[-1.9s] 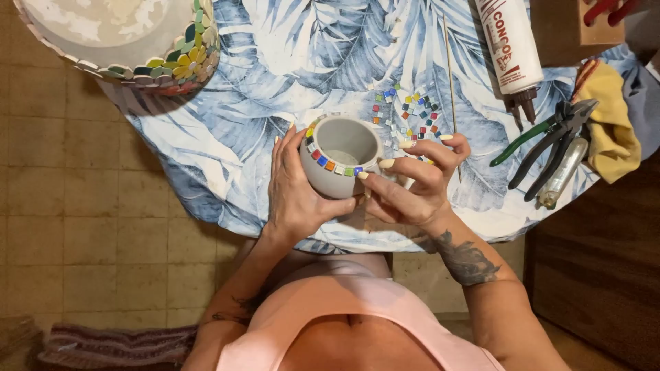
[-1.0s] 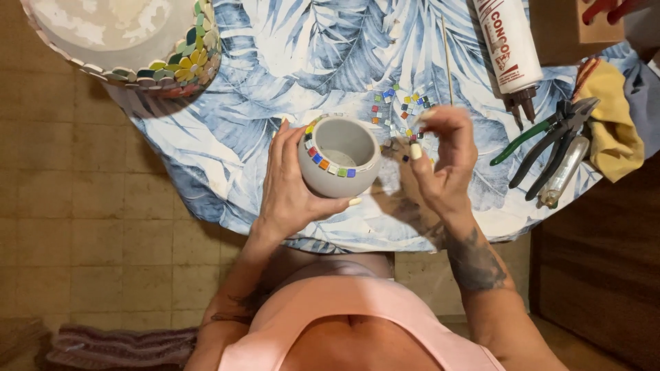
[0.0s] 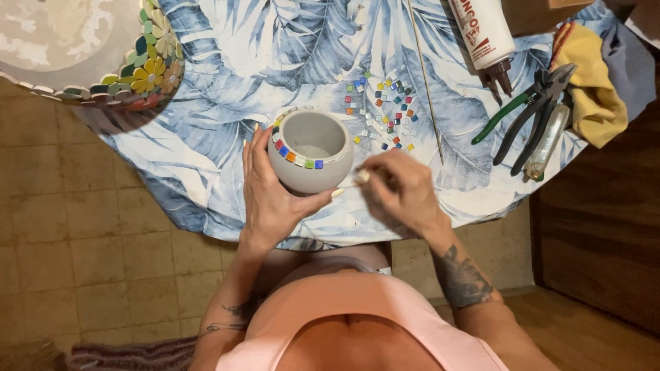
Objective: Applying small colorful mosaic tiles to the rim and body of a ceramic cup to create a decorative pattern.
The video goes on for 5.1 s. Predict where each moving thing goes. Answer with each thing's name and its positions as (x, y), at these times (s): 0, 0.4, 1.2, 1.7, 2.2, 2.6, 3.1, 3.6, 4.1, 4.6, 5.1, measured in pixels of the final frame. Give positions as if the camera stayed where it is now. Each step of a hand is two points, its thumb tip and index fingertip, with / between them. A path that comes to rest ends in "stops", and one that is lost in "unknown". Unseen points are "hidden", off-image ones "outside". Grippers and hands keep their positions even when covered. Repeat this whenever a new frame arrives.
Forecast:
yellow mosaic tile: (357, 139) (352, 141) (362, 128) (361, 122) (319, 160) (304, 160) (302, 161) (301, 162) (299, 162) (312, 162) (306, 163)
left hand: (335, 196)/(270, 129) (329, 196)/(264, 131) (326, 198)/(258, 134) (322, 197)/(257, 134) (325, 197)/(260, 132) stops
right hand: (367, 174)/(366, 168) (353, 142)/(360, 137) (367, 128)/(372, 125) (367, 131)/(374, 113) (324, 162)/(329, 157) (312, 161)/(316, 152) (315, 159)/(314, 153) (311, 160)/(312, 153) (310, 162)/(311, 155) (322, 167)/(325, 145) (328, 172)/(327, 164)

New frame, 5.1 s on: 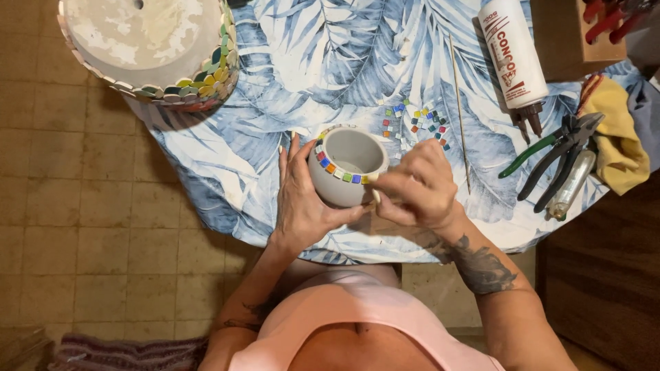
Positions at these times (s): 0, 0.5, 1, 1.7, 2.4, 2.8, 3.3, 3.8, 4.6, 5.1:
red mosaic tile: (442, 142) (442, 142) (442, 142) (442, 142) (442, 142) (442, 142) (442, 142) (442, 142) (442, 142) (440, 167)
right hand: (378, 189)/(376, 182) (365, 181)/(364, 171) (363, 179)/(364, 172) (388, 196)/(378, 192) (387, 194)/(375, 190) (387, 193)/(376, 191) (422, 164)/(419, 139) (511, 147)/(550, 126) (450, 176)/(451, 174) (433, 165)/(441, 168)

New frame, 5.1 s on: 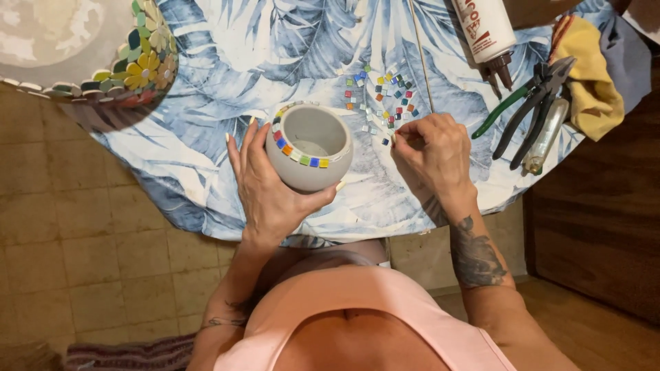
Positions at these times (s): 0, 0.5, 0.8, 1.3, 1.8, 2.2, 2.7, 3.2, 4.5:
red mosaic tile: (394, 137) (355, 165) (332, 167) (329, 167) (327, 166) (326, 167) (324, 167) (332, 168) (324, 169)
left hand: (336, 183)/(266, 126) (341, 192)/(274, 130) (337, 191)/(273, 130) (339, 195)/(274, 131) stops
right hand: (399, 133)/(408, 135) (360, 168)/(368, 163) (336, 170)/(346, 159) (334, 173)/(335, 151) (330, 170)/(329, 155) (330, 169)/(329, 156) (329, 168)/(325, 158) (347, 178)/(344, 152) (348, 180)/(339, 159)

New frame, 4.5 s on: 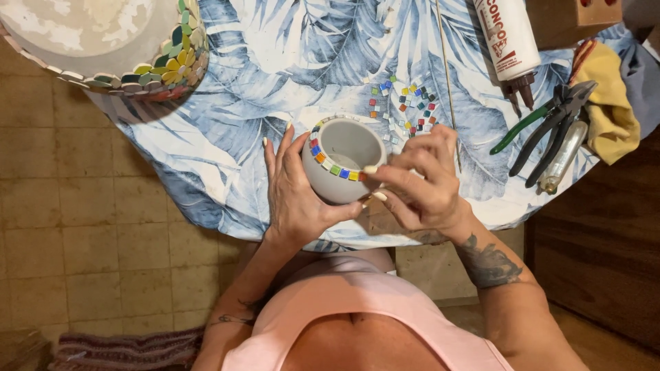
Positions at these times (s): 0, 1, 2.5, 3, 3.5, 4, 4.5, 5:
right hand: (382, 189)/(374, 168) (360, 178)/(362, 165) (367, 179)/(364, 166) (369, 178)/(364, 166) (386, 196)/(372, 186) (377, 194)/(369, 183) (467, 149)/(466, 150) (389, 190)/(390, 175)

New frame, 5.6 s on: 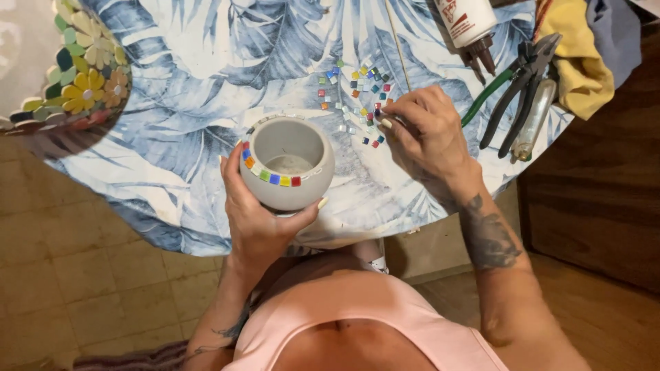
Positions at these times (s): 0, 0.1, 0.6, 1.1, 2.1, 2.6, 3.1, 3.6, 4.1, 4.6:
yellow mosaic tile: (285, 180) (285, 181) (275, 180) (292, 187) (288, 184) (292, 184) stops
red mosaic tile: (296, 181) (296, 181) (285, 181) (303, 189) (299, 186) (302, 186) stops
dark teal mosaic tile: (375, 89) (375, 89) (375, 89) (374, 89) (311, 187) stops
left hand: (314, 202)/(242, 144) (314, 203)/(240, 145) (310, 203)/(237, 148) (318, 214)/(255, 149) (316, 216)/(247, 145) (317, 215)/(248, 148) stops
right hand: (387, 120)/(387, 110) (379, 121)/(378, 108) (404, 106)/(404, 102) (372, 97)/(386, 89) (301, 195)/(313, 184) (304, 190)/(305, 181) (305, 188)/(306, 181) (306, 191)/(309, 181) (333, 206)/(322, 205) (329, 205)/(321, 204)

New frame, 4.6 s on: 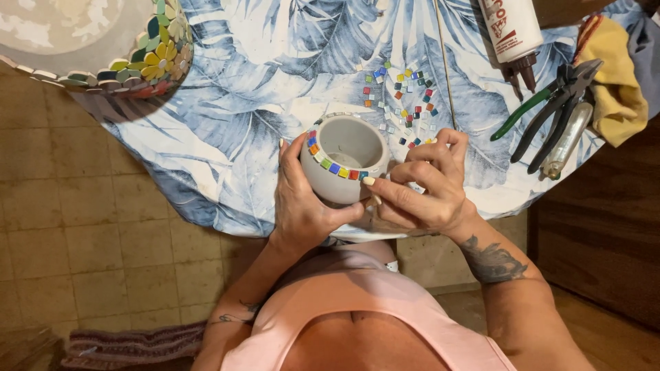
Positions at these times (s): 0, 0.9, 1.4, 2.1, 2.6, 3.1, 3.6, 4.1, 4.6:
right hand: (383, 190)/(374, 188) (368, 179)/(368, 170) (368, 179)/(368, 170) (392, 182)/(377, 187) (390, 182)/(377, 187) (385, 183)/(375, 187) (374, 189)/(374, 173) (366, 181)/(369, 169) (368, 180)/(368, 170)

